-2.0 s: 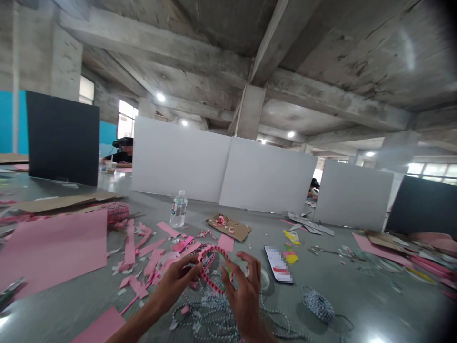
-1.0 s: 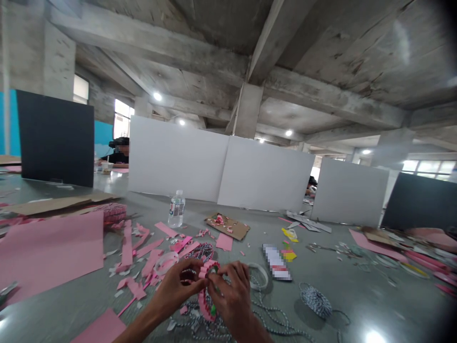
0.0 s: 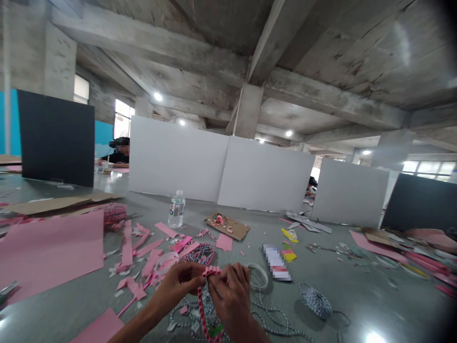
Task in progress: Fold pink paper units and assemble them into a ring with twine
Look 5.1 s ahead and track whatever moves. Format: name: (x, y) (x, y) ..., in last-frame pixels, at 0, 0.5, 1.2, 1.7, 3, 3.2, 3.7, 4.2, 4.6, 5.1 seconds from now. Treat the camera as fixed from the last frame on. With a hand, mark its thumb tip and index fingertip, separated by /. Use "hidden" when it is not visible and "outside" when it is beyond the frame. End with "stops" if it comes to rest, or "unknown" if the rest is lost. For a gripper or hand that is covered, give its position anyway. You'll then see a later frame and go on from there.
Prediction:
pink folded-paper ring with green lining: (208, 301) (208, 302) (208, 301) (213, 289) (196, 255) (197, 258) (198, 255) (198, 258) (200, 259) (211, 284)
loose grey-white twine: (200, 322) (198, 323) (199, 322) (215, 321) (210, 317) (211, 319) (213, 315) (213, 316) (214, 315) (208, 323)
left hand: (208, 278)/(205, 274) (207, 276)/(206, 274) (207, 276)/(205, 273) (198, 263)/(200, 259) (177, 248)/(180, 240) (178, 249)/(182, 242) (178, 250)/(181, 241) (179, 249)/(182, 242) (182, 250)/(183, 243) (205, 268)/(204, 262)
right hand: (213, 276)/(211, 284) (212, 277)/(210, 281) (213, 276)/(210, 280) (234, 256)/(221, 257) (217, 276)/(213, 269) (215, 278)/(214, 280) (223, 267)/(224, 272) (225, 263)/(219, 263) (217, 271)/(220, 261) (211, 273)/(206, 264)

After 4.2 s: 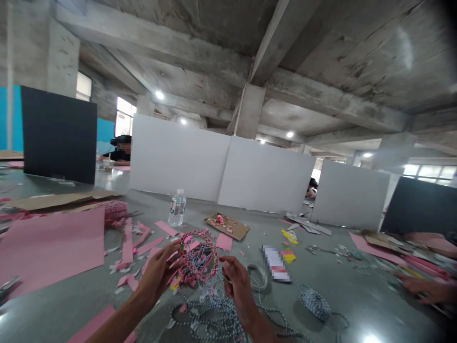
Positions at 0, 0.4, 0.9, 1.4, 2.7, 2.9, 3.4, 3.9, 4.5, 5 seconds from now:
pink folded-paper ring with green lining: (199, 256) (200, 258) (211, 283) (210, 283) (211, 280) (211, 278) (211, 268) (208, 259) (214, 266) (216, 278)
loose grey-white twine: (213, 314) (213, 314) (207, 321) (206, 323) (205, 322) (206, 322) (210, 317) (213, 312) (216, 313) (218, 322)
left hand: (179, 248)/(183, 240) (183, 249)/(183, 242) (205, 267)/(204, 261) (206, 269)/(205, 263) (206, 272)/(205, 264) (204, 271)/(205, 262) (198, 263)/(198, 255) (192, 255)/(191, 249) (199, 264)/(200, 253) (211, 279)/(209, 258)
right hand: (225, 263)/(219, 262) (217, 270)/(220, 260) (211, 271)/(206, 263) (213, 273)/(205, 268) (214, 273)/(209, 274) (211, 274)/(207, 274) (218, 268)/(214, 276) (220, 266)/(219, 256) (221, 261)/(224, 260) (215, 264)/(220, 266)

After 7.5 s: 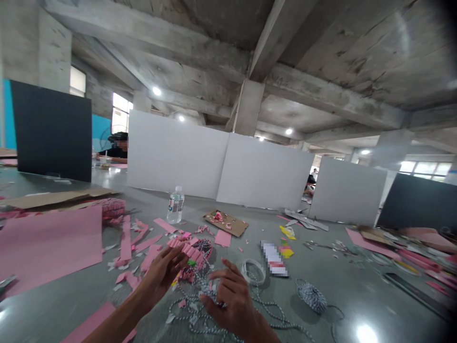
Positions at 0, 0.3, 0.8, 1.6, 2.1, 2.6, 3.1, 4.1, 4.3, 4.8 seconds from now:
pink folded-paper ring with green lining: (188, 254) (185, 255) (182, 250) (183, 242) (201, 255) (203, 253) (200, 255) (215, 248) (208, 255) (204, 257)
loose grey-white twine: (202, 313) (208, 314) (207, 313) (206, 315) (205, 312) (213, 313) (210, 312) (217, 312) (213, 312) (211, 313)
right hand: (205, 296)/(210, 310) (217, 270)/(211, 266) (209, 278)/(207, 289) (209, 276)/(209, 285) (214, 268)/(211, 269) (217, 262)/(215, 262) (211, 268)/(210, 270) (227, 251)/(225, 259) (218, 258)/(217, 265) (215, 260)/(216, 266)

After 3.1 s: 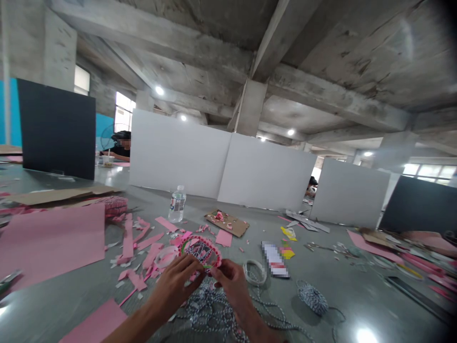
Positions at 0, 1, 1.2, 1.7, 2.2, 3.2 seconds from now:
pink folded-paper ring with green lining: (201, 253) (217, 248) (210, 254) (206, 256) (214, 252) (211, 259)
left hand: (204, 273)/(204, 275) (143, 225)/(141, 216) (199, 260)/(201, 254) (200, 258)/(204, 259) (202, 271)/(204, 262) (201, 265)/(201, 273)
right hand: (212, 267)/(211, 269) (229, 250)/(226, 258) (220, 257)/(218, 264) (217, 259)/(217, 266) (223, 255)/(222, 261) (223, 254)/(222, 260)

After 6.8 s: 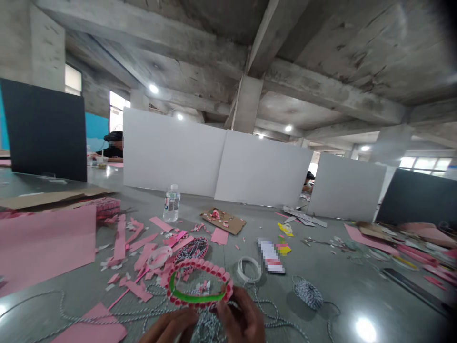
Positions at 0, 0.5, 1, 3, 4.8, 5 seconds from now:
pink folded-paper ring with green lining: (199, 283) (240, 257) (213, 259) (215, 275) (224, 265) (217, 272)
loose grey-white twine: hidden hidden (207, 317) (205, 314) (193, 312) (203, 316)
right hand: (224, 296)/(220, 292) (254, 268)/(253, 268) (230, 267)/(231, 268) (226, 258)/(224, 258) (234, 253)/(230, 252) unknown

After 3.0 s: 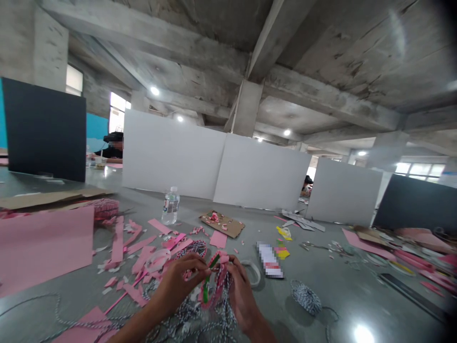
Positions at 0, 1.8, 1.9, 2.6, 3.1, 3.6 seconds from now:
pink folded-paper ring with green lining: (215, 279) (224, 269) (217, 276) (225, 269) (229, 267) (229, 266)
loose grey-white twine: (204, 319) (192, 316) (202, 322) (190, 317) (183, 314) (173, 310)
left hand: (210, 270)/(209, 277) (196, 258)/(189, 258) (214, 275)/(217, 273) (202, 273)/(194, 276) (196, 270)/(190, 272) (181, 239)/(174, 243)
right hand: (226, 262)/(224, 262) (234, 257)/(230, 256) unknown

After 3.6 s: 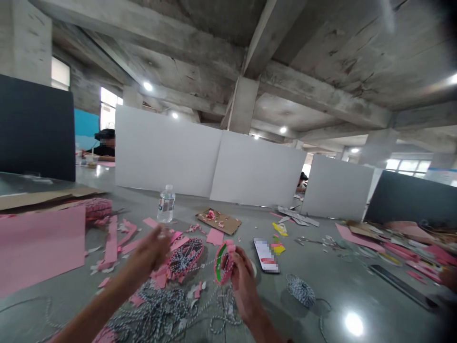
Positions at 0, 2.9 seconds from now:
loose grey-white twine: (168, 310) (157, 315)
left hand: (176, 238)/(168, 242) (158, 231)/(154, 243)

